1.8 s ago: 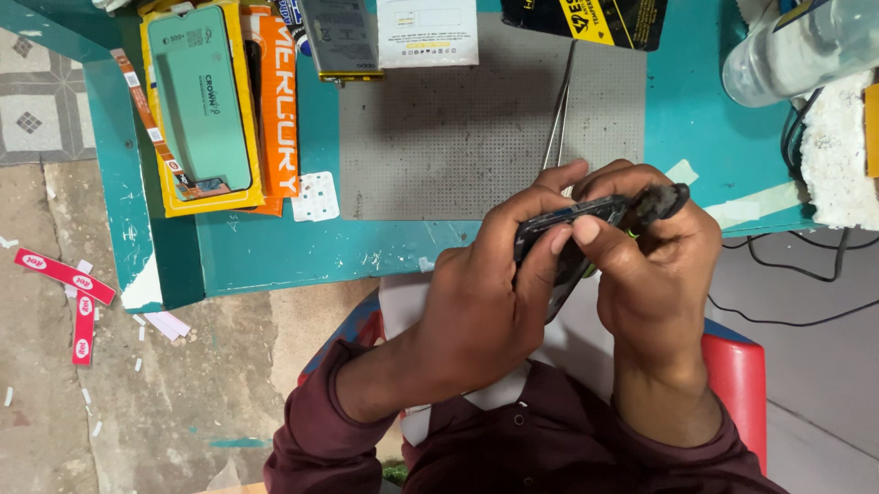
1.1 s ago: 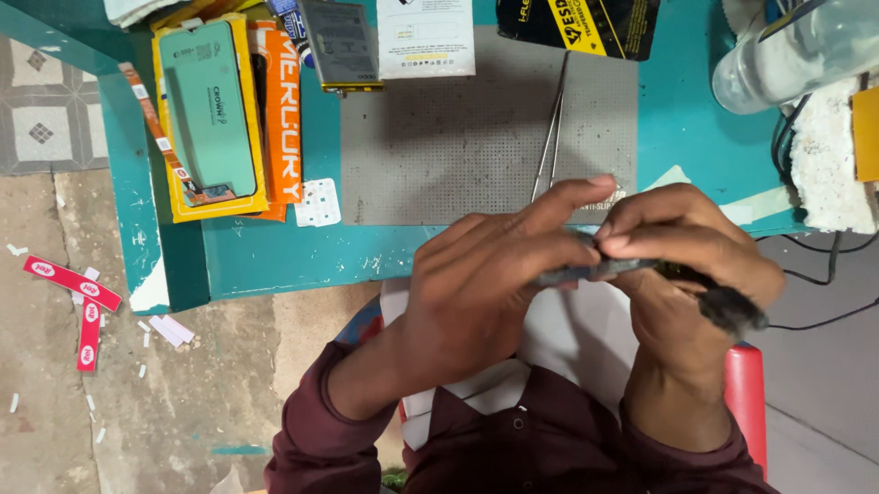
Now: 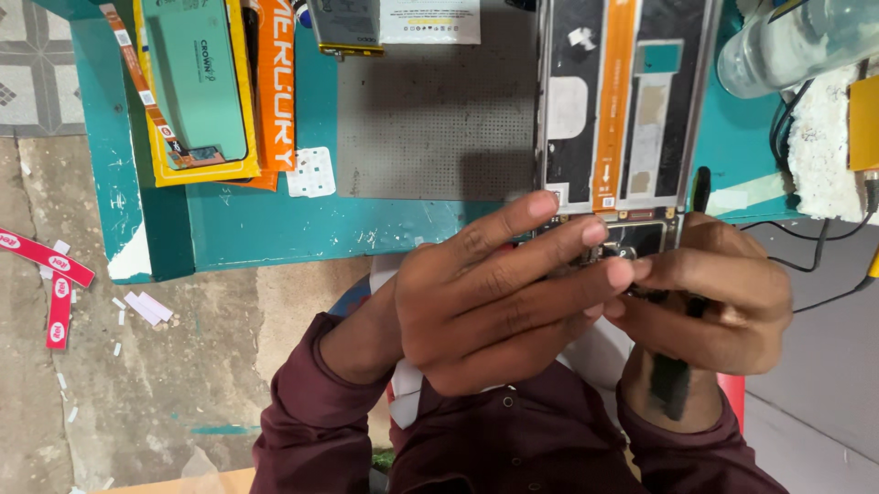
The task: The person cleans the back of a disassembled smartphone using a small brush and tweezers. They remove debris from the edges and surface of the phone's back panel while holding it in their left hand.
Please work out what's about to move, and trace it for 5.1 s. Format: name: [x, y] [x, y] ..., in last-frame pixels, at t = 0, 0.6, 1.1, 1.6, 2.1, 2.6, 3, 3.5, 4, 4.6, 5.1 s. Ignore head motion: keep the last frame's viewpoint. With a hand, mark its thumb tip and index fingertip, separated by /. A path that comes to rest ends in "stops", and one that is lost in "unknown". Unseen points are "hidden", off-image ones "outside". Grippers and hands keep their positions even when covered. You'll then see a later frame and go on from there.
disassembled smartphone: [618, 123] [604, 196] [576, 318] [566, 323] [699, 207] [759, 215] [620, 318] [574, 290] [653, 423] [588, 305] [586, 306]
small black and green brush: [685, 302] [709, 340] [736, 292] [728, 243] [744, 279] [757, 308] [766, 327] [739, 229] [799, 401] [734, 268] [725, 256]
left hand: [592, 298]/[605, 295] [611, 353]/[617, 338] [588, 286]/[601, 251] [560, 264]/[578, 228] [521, 327]/[530, 274] [509, 460]/[551, 422] [558, 378]/[565, 310] [546, 240]/[557, 185] [569, 414]/[586, 383] [562, 281]/[563, 238] [562, 272]/[561, 229]
right hand: [589, 301]/[619, 303] [616, 327]/[630, 322] [620, 290]/[626, 259] [620, 256]/[607, 221] [761, 200]/[759, 172] [806, 244]/[810, 230] [676, 306]/[680, 280] [639, 229]/[624, 193] [691, 435]/[674, 389] [614, 263]/[620, 243] [614, 252]/[618, 230]

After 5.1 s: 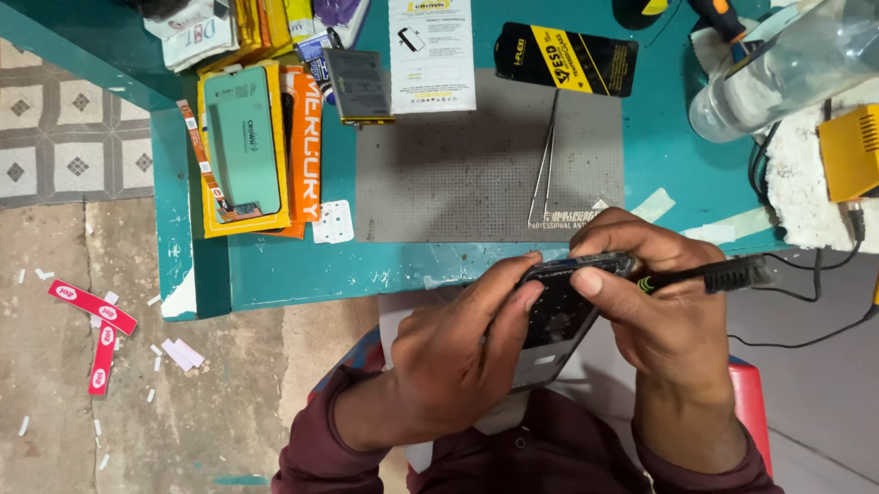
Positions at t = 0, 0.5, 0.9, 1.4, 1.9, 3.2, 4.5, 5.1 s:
disassembled smartphone: [556, 324] [557, 343] [562, 352] [565, 350] [574, 348] [566, 332] stops
small black and green brush: [669, 279] [676, 277] [683, 267] [693, 268] [714, 281] [690, 283] [679, 278] [685, 275]
left hand: [529, 292]/[524, 257] [527, 281]/[527, 244] [526, 279]/[535, 241] [515, 279]/[538, 244] [516, 280]/[542, 248] [521, 289]/[530, 253] [527, 301]/[531, 264] [526, 289]/[531, 256]
right hand: [581, 281]/[582, 263] [587, 268]/[586, 242] [600, 263]/[590, 243] [607, 261]/[595, 244] [618, 273]/[610, 249] [598, 279]/[597, 262] [605, 283]/[596, 267] [609, 285]/[596, 268]

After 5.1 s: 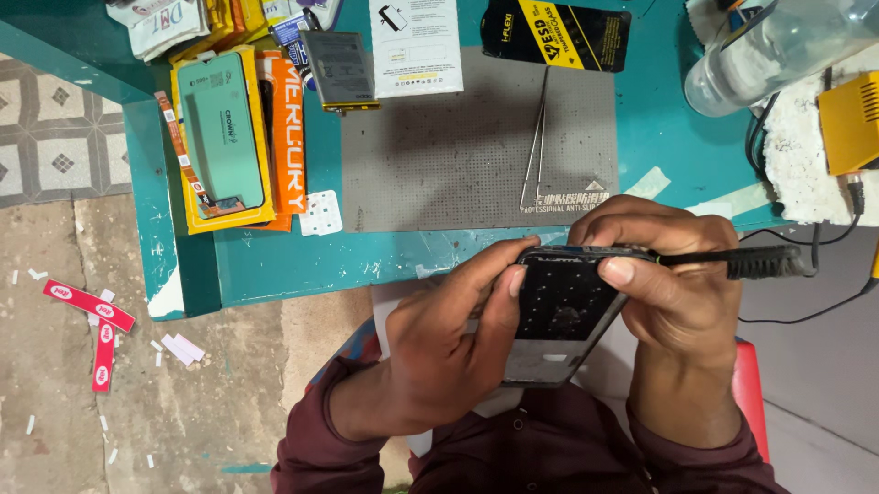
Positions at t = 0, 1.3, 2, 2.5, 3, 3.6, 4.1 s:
disassembled smartphone: [563, 318] [544, 289] [546, 279] [545, 284] [545, 268] [550, 261] [549, 283]
small black and green brush: [694, 257] [641, 211] [638, 220] [643, 227] [635, 225] stops
left hand: [521, 277]/[526, 241] [526, 251]/[525, 209] [526, 252]/[526, 215] [519, 249]/[516, 211] [525, 258]/[523, 220] [531, 254]/[526, 220] [515, 245]/[514, 209]
right hand: [611, 268]/[597, 250] [566, 223]/[563, 208] [563, 228]/[564, 206] [568, 237]/[564, 204] [576, 227]/[569, 207] stops

